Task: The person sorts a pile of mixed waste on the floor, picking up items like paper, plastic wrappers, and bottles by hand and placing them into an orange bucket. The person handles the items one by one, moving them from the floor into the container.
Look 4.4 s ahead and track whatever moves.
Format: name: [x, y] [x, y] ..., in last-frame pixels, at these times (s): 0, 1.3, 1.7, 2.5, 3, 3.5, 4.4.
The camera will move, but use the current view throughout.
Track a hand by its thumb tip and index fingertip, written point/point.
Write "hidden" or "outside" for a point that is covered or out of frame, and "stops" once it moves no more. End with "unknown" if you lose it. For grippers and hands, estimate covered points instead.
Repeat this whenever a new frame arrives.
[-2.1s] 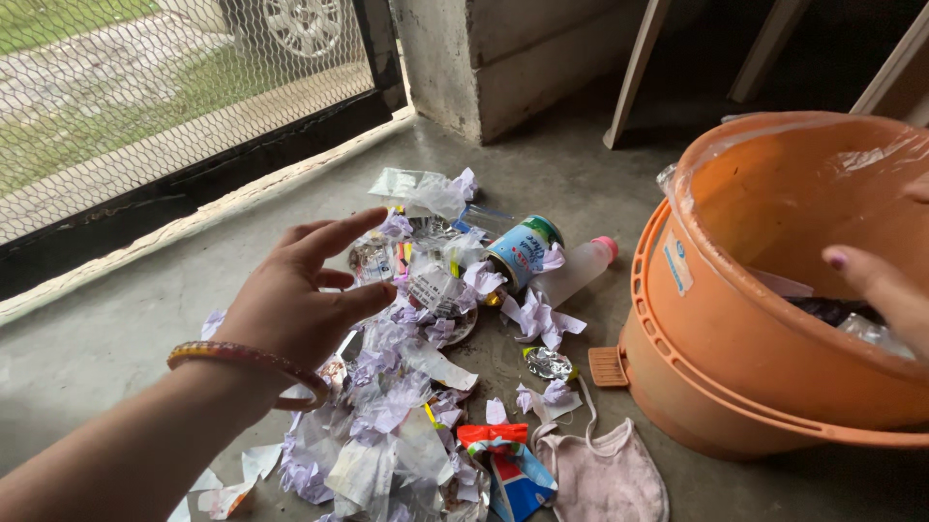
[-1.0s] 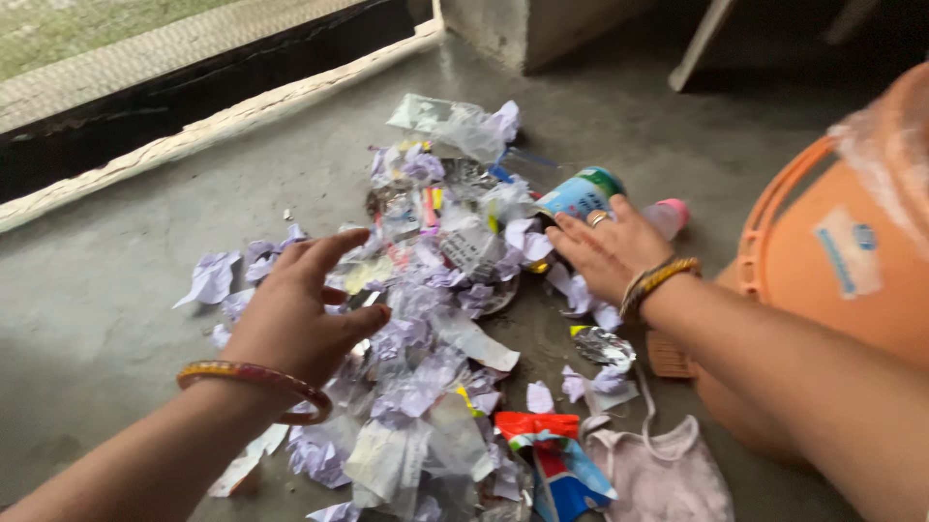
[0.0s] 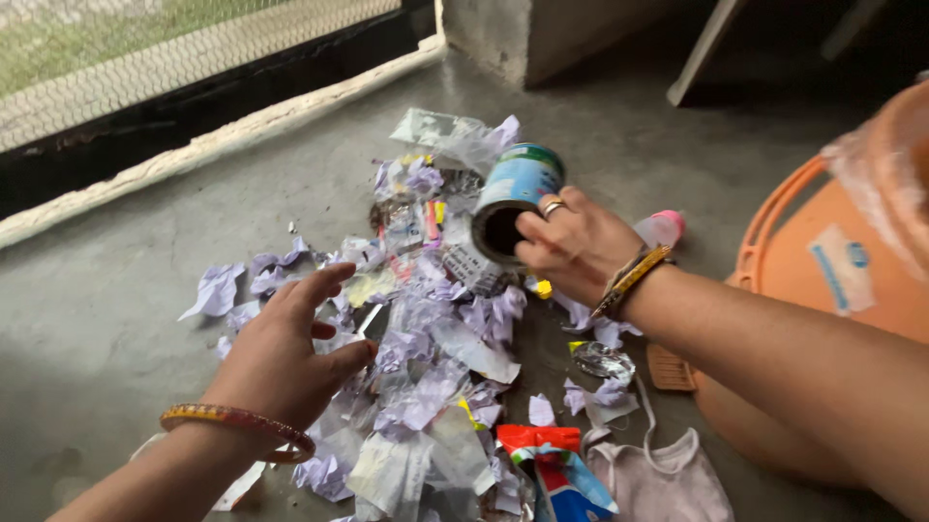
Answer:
blue-labelled tin can: [517, 200] outside outside stops
small translucent white plastic piece: [456, 447] [456, 447] [456, 447] [456, 447] [456, 447] [436, 451] [552, 396]
left hand: [381, 347]/[352, 263] [469, 339]/[446, 221] [468, 341]/[443, 230] [419, 419]/[424, 337] [397, 508]/[390, 502] [389, 509]/[382, 511] [483, 473]/[509, 425]
right hand: [543, 253]/[548, 256] outside outside [691, 521]/[700, 454] outside/[567, 469] outside/[548, 484] [614, 459]/[634, 353]

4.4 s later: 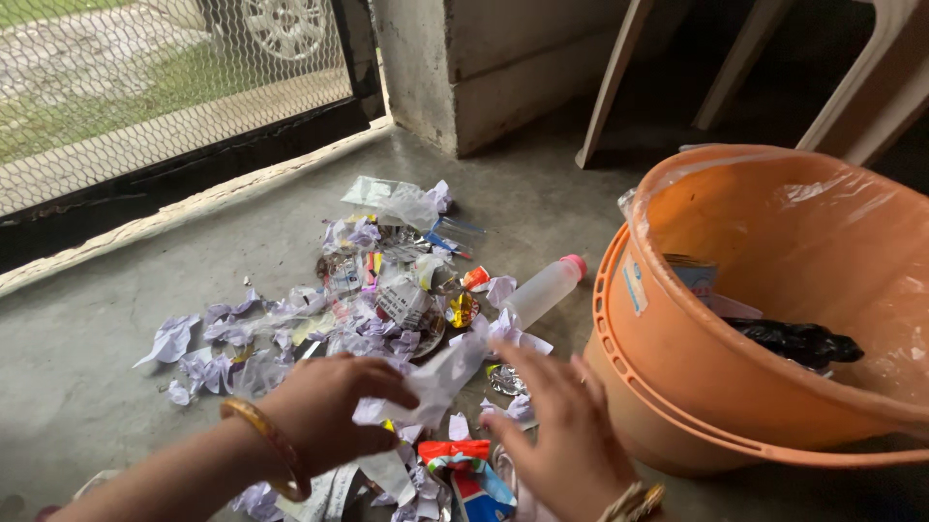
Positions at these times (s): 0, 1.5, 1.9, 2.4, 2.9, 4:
small translucent white plastic piece: [440, 377] [476, 345] [521, 325] [698, 239] hidden hidden
left hand: [391, 444]/[416, 410] [440, 329]/[452, 305] [484, 319]/[466, 285] [503, 329]/[490, 265] [458, 322]/[450, 269] [90, 305]/[75, 222]
right hand: [488, 422]/[498, 341] [472, 409]/[500, 372] [474, 391]/[540, 315] [698, 268]/[722, 240] [715, 297]/[790, 170] [668, 283]/[698, 176]

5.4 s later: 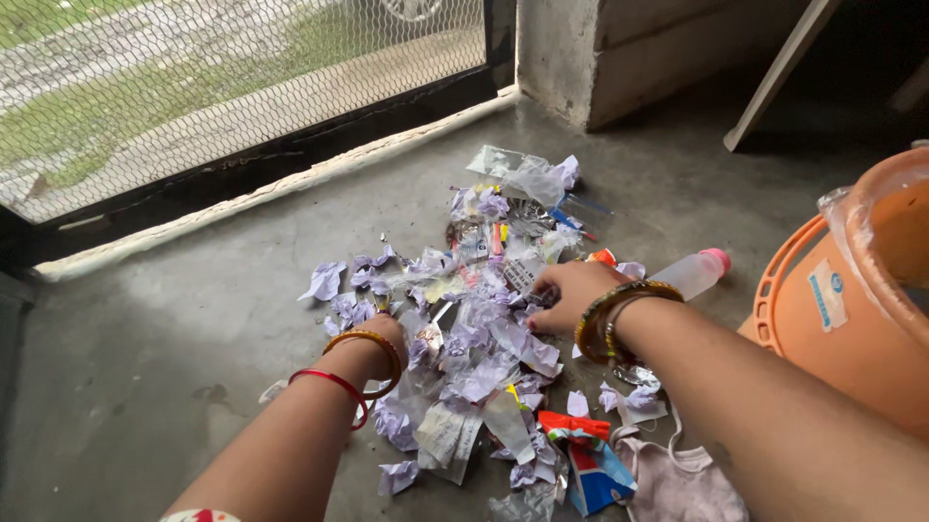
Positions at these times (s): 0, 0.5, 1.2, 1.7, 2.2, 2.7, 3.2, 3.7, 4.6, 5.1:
small clear plastic wrapper: hidden [460, 284] [630, 284] outside outside hidden hidden hidden hidden hidden
crumpled clear plastic bag: hidden hidden hidden hidden hidden hidden [502, 368] [525, 359] [632, 238] outside
left hand: [390, 360]/[391, 347] [432, 302]/[444, 275] [583, 272]/[624, 269] [396, 328]/[408, 322] [407, 349]/[419, 339] [404, 385]/[424, 363] [463, 418]/[477, 398] [509, 349]/[520, 333] [521, 254]/[526, 235] [497, 308]/[498, 292]
right hand: [531, 327]/[538, 292] [565, 316]/[569, 270] [665, 305]/[670, 291] outside outside [726, 249]/[740, 171] [607, 311]/[600, 270] [616, 311]/[613, 270] [674, 253]/[681, 244] outside

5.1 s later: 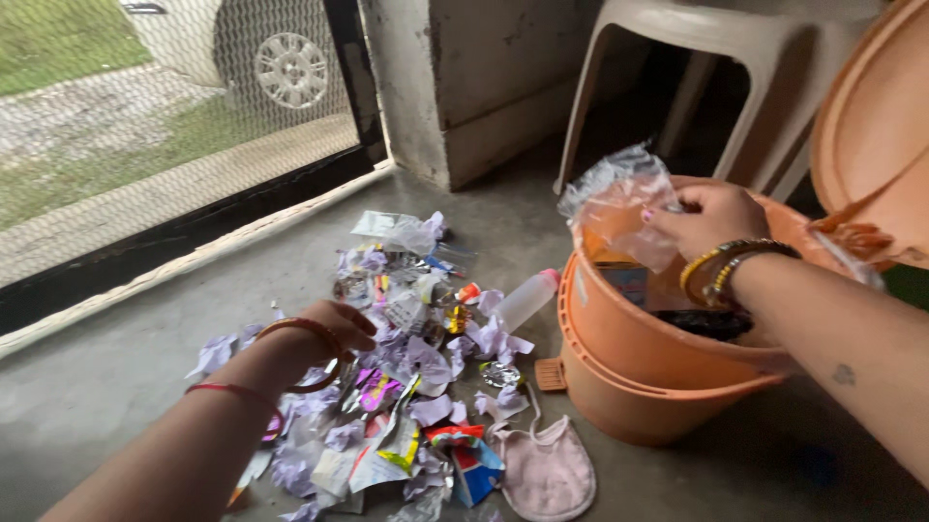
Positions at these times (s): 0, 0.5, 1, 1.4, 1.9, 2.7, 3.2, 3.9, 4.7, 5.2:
crumpled clear plastic bag: [621, 203] [712, 324] stops
yellow and silver wrapper: [398, 436] [398, 436] [398, 436] [398, 436] [404, 444] [434, 261] [459, 259] [625, 209] [722, 302] hidden
left hand: [372, 345]/[373, 333] [384, 349]/[386, 335] [364, 364]/[369, 352] [358, 445]/[351, 432] [379, 477]/[374, 466] [416, 306]/[419, 280] [382, 301]/[401, 268] [265, 251]/[253, 267] [301, 256]/[284, 278] [286, 272]/[273, 290]
right hand: [648, 217]/[658, 216] [729, 268]/[742, 258] [642, 221]/[650, 205] [476, 289]/[469, 266] [431, 326]/[427, 307] [472, 274]/[489, 271] [488, 254]/[495, 256] [662, 214]/[668, 214] [750, 220]/[770, 227] [615, 204]/[633, 199]

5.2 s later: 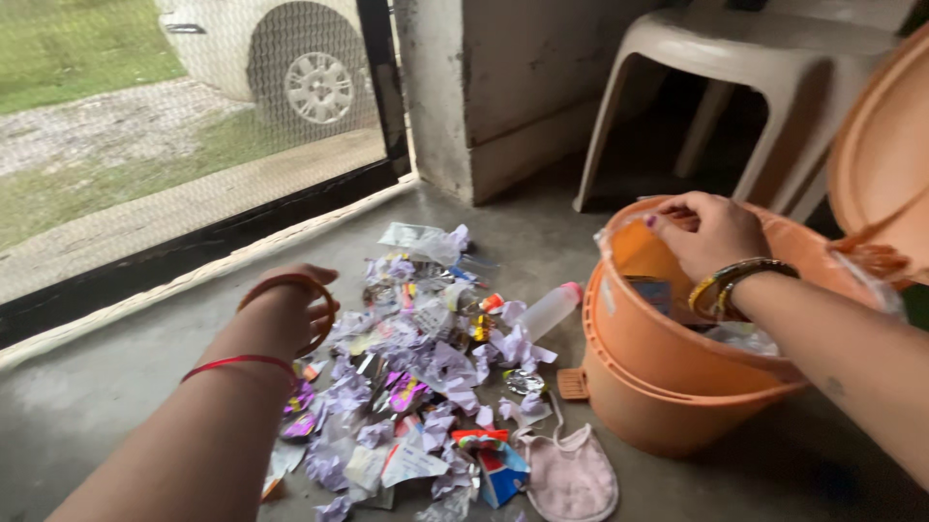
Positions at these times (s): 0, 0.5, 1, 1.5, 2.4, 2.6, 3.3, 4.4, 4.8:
long clear plastic film: hidden hidden hidden [403, 347] [446, 301] [493, 282] [666, 181] [705, 302] [704, 282]
left hand: [336, 274]/[322, 291] [357, 302]/[344, 313] [358, 337]/[354, 339] [322, 333]/[315, 345] [353, 308]/[337, 318] [368, 303]/[351, 313] [383, 291]/[374, 294] [395, 293]/[385, 298] [380, 298]/[368, 306]
right hand: [650, 220]/[665, 216] [484, 261]/[483, 251] [417, 336]/[416, 331] [418, 336]/[419, 337] [489, 266]/[481, 253] [541, 246]/[526, 231] [744, 143]/[715, 124] [751, 298]/[723, 251] [697, 266]/[675, 216]

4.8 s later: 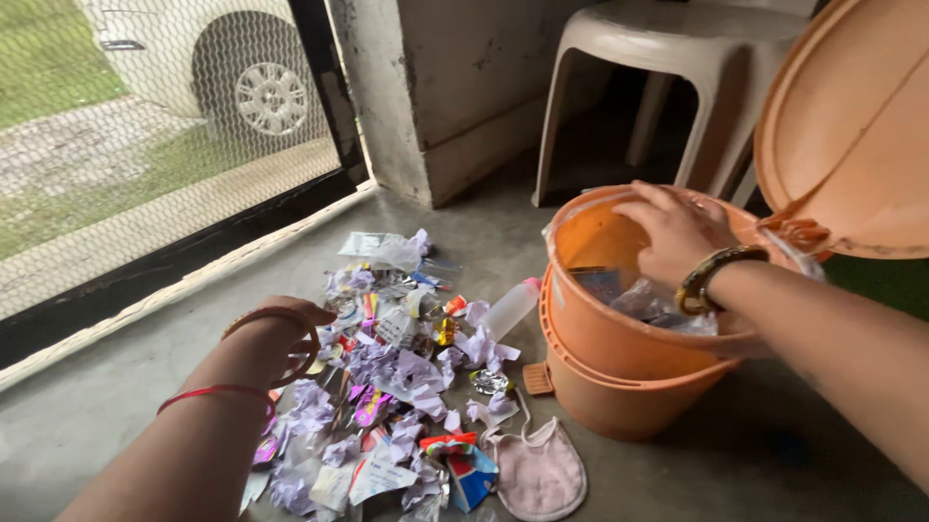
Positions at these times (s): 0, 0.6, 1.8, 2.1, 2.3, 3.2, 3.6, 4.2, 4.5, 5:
silver and purple foil wrapper: [334, 399] [334, 399] [348, 369] [381, 338] [390, 316] [423, 240] [581, 198] [705, 245] [724, 306] [724, 306]
left hand: [333, 317]/[322, 326] [308, 341]/[294, 353] [359, 366]/[345, 377] [362, 315]/[362, 324] [351, 292]/[365, 292] [271, 260]/[275, 246] [291, 251]/[292, 235] [332, 270]/[332, 257] [334, 272]/[334, 258] [305, 277]/[309, 261]
right hand: [644, 258]/[620, 211] [470, 287]/[442, 254] [436, 307]/[420, 289] [434, 298]/[421, 283] [420, 294]/[420, 283] [440, 235]/[446, 229] [591, 197]/[594, 195] [713, 252]/[741, 247] [728, 255]/[750, 244] [663, 234]/[677, 213]

